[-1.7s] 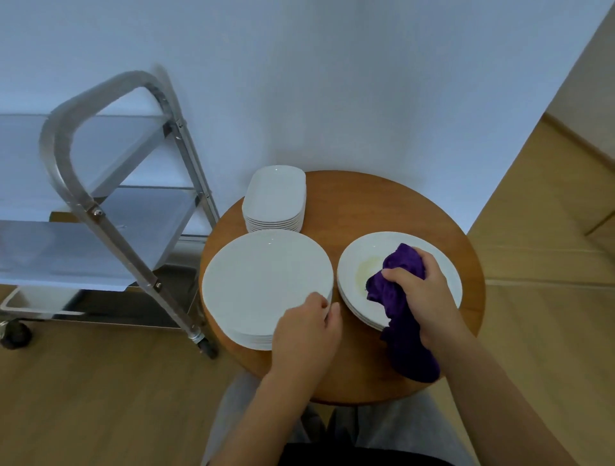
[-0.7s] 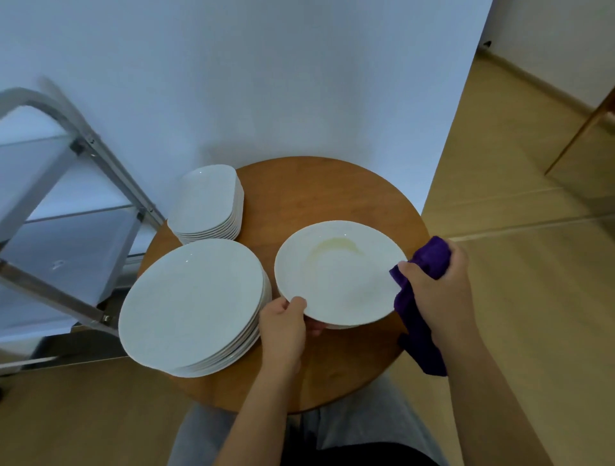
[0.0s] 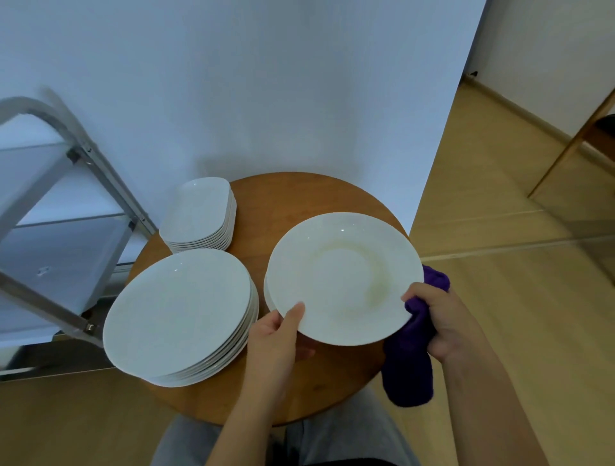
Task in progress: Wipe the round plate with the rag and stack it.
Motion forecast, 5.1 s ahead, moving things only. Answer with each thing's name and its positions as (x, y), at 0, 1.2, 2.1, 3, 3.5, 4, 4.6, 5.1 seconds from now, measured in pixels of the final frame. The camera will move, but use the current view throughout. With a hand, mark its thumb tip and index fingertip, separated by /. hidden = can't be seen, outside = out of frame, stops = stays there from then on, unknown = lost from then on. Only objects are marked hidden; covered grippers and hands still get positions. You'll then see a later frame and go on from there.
purple rag: (411, 344) (339, 318) (235, 374) (240, 364) (364, 375) (364, 375) (255, 324) (331, 303)
round white plate: (344, 279) (333, 322) (291, 350) (261, 317) (291, 290) (267, 309) (272, 362) (246, 306)
left hand: (297, 301)/(304, 305) (249, 325)/(268, 306) (199, 337)/(233, 329) (175, 321)/(198, 316) (207, 324)/(214, 307) (168, 323)/(192, 306) (208, 307)/(232, 307) (138, 311)/(164, 298)
right hand: (396, 302)/(393, 284) (233, 322)/(241, 276) (228, 435)/(206, 384) (242, 407)/(208, 356) (330, 299)/(317, 273) (339, 284)/(326, 276) (175, 334)/(165, 268) (293, 265)/(302, 248)

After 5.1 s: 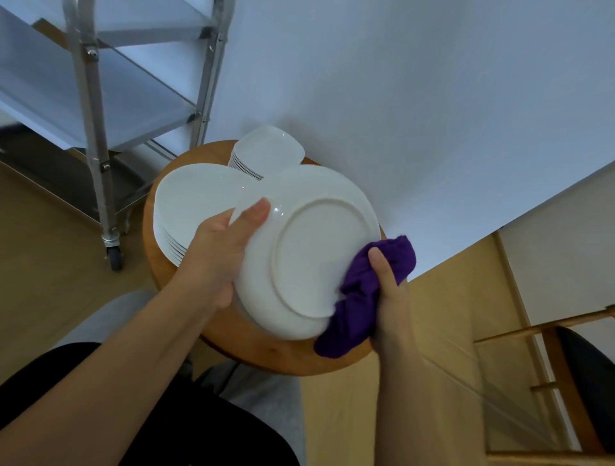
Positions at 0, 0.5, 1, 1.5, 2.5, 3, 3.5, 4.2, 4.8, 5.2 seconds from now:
purple rag: (361, 296) (400, 288) (336, 300) (327, 265) (346, 282) (345, 331) (312, 318) (242, 241) (292, 275) (280, 282)
round white plate: (307, 252) (322, 272) (308, 239) (305, 248) (331, 235) (320, 243) (289, 229) (245, 208) (230, 217) (228, 214)
left hand: (267, 197)/(277, 202) (284, 223)/(304, 219) (295, 231)/(300, 219) (300, 212)/(315, 209) (344, 277)/(323, 284) (332, 321)/(344, 265) (219, 193)/(230, 194) (184, 165)/(199, 174) (163, 187)/(159, 191) (167, 185)/(149, 173)
right hand: (367, 252)/(361, 246) (394, 234)/(386, 237) (351, 257)/(364, 249) (311, 227)/(330, 198) (370, 241)/(347, 237) (364, 269)/(362, 247) (333, 256)/(332, 245) (226, 238)/(223, 220) (306, 229)/(310, 225) (289, 234)/(293, 230)

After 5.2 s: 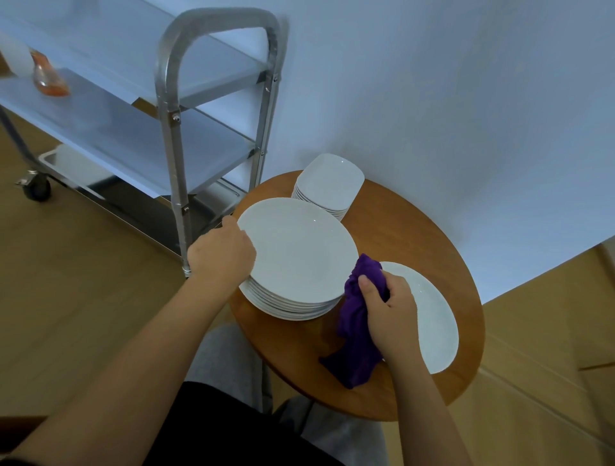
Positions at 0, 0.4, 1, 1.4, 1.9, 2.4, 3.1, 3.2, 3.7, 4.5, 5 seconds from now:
purple rag: (359, 325) (424, 346) (432, 392) (431, 415) (468, 429) (546, 360) (425, 318) (401, 319) (418, 330) (421, 281) (370, 341)
round white plate: (297, 250) (286, 244) stops
round white plate: (415, 315) (415, 315) (447, 326) (499, 336) (510, 331) (459, 329) (497, 389) (473, 369) (460, 397) (426, 368) (447, 362)
left hand: (243, 231)/(228, 221) (363, 327)/(352, 336) (360, 316)/(357, 331) (382, 316)/(392, 320) (398, 255)/(385, 261) (359, 247)/(371, 243) (369, 277)/(385, 270) (352, 271)/(367, 262) (347, 281)/(371, 273) (337, 252)/(352, 243) (360, 249)/(354, 263)
right hand: (365, 272)/(368, 268) (455, 297)/(446, 296) (465, 346)/(455, 346) (481, 364)/(459, 362) (495, 367)/(475, 344) (604, 312)/(572, 306) (378, 262)/(418, 237) (347, 296)/(365, 249) (392, 368)/(397, 308) (390, 313)/(406, 260) (321, 371)/(353, 305)

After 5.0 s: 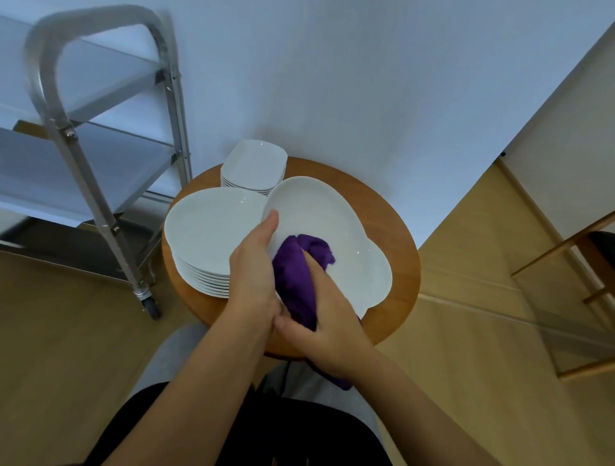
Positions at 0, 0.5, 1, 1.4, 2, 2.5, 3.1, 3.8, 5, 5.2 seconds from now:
purple rag: (298, 279) (395, 235) (382, 297) (331, 213) (375, 212) (355, 270) (361, 284) (314, 229) (332, 259) (315, 268)
round white plate: (317, 250) (357, 193) (315, 233) (305, 271) (306, 242) (320, 205) (309, 239) (294, 242) (266, 203) (231, 221)
left hand: (274, 207)/(275, 222) (322, 158)/(326, 160) (278, 231)/(269, 215) (327, 260)/(294, 231) (306, 259)/(275, 204) (297, 217)/(267, 190) (270, 192)/(282, 186) (278, 207)/(283, 193) (288, 240)/(297, 203) (262, 251)/(269, 223)
right hand: (263, 315)/(277, 254) (344, 230)/(382, 209) (381, 251)/(372, 236) (293, 250)/(310, 154) (347, 230)/(358, 143) (365, 219)/(377, 216) (363, 219)/(383, 217) (292, 198)/(309, 157) (346, 199)/(349, 196) (332, 209)/(338, 209)

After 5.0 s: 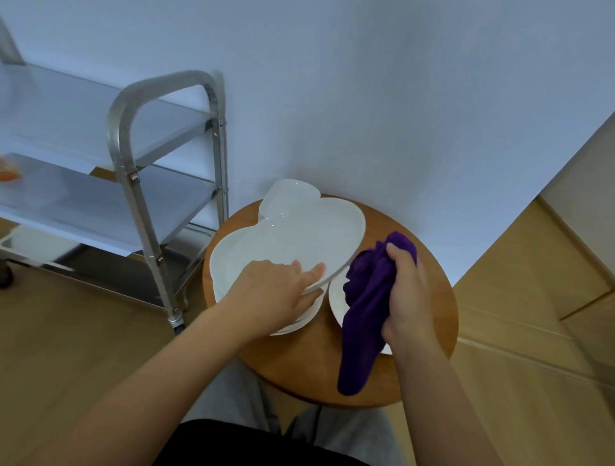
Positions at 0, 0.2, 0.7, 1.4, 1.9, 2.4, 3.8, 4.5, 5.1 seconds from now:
purple rag: (369, 303) (352, 311) (356, 321) (418, 341) (438, 358) (446, 381) (354, 313) (354, 345) (357, 324)
round white plate: (306, 245) (271, 260) (271, 266) (263, 265) stops
round white plate: (354, 306) (354, 306) (354, 306) (354, 306) (389, 306) (426, 299) (386, 314) (390, 353) (364, 295)
left hand: (327, 283)/(336, 247) (299, 291)/(306, 263) (300, 310)/(294, 280) (372, 322)/(359, 331) (342, 317)/(340, 306) (372, 311)/(365, 299) (310, 269)/(325, 278) (344, 270)/(356, 292) (307, 238)/(320, 243)
right hand: (384, 245)/(386, 241) (369, 253)/(375, 252) (366, 268)/(376, 266) (440, 299)/(437, 298) (459, 314)/(452, 316) (443, 345)/(443, 337) (324, 327)/(326, 280) (350, 358)/(324, 331) (328, 332)/(358, 281)

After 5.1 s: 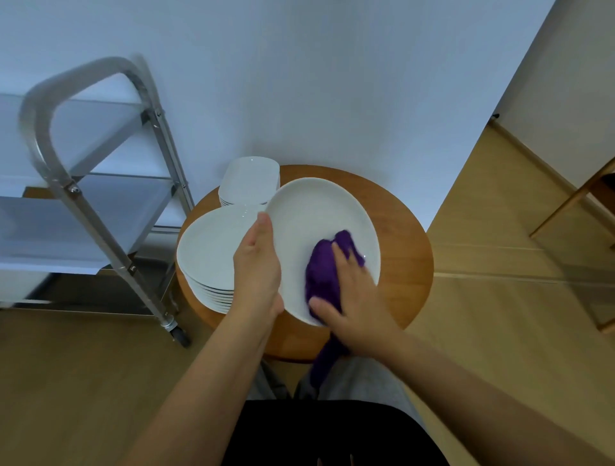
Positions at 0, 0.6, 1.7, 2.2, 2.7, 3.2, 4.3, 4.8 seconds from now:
purple rag: (331, 281) (367, 260) (354, 210) (388, 204) (346, 230) (339, 193) (352, 249) (350, 258)
round white plate: (321, 250) (334, 211) (305, 255) (316, 189) (301, 203) (304, 214) (271, 202) (241, 234)
left hand: (260, 209)/(276, 211) (273, 181)/(261, 184) (297, 241)/(281, 211) (271, 177)/(275, 170) (284, 177)/(286, 178) (305, 198)/(305, 203) (275, 199)/(267, 200) (278, 256)/(284, 225)
right hand: (304, 295)/(325, 241) (341, 241)/(360, 205) (333, 228)/(314, 146) (365, 189)/(370, 179) (337, 209)/(365, 208) (324, 178)/(320, 171) (338, 239)/(370, 219) (295, 199)/(290, 206)

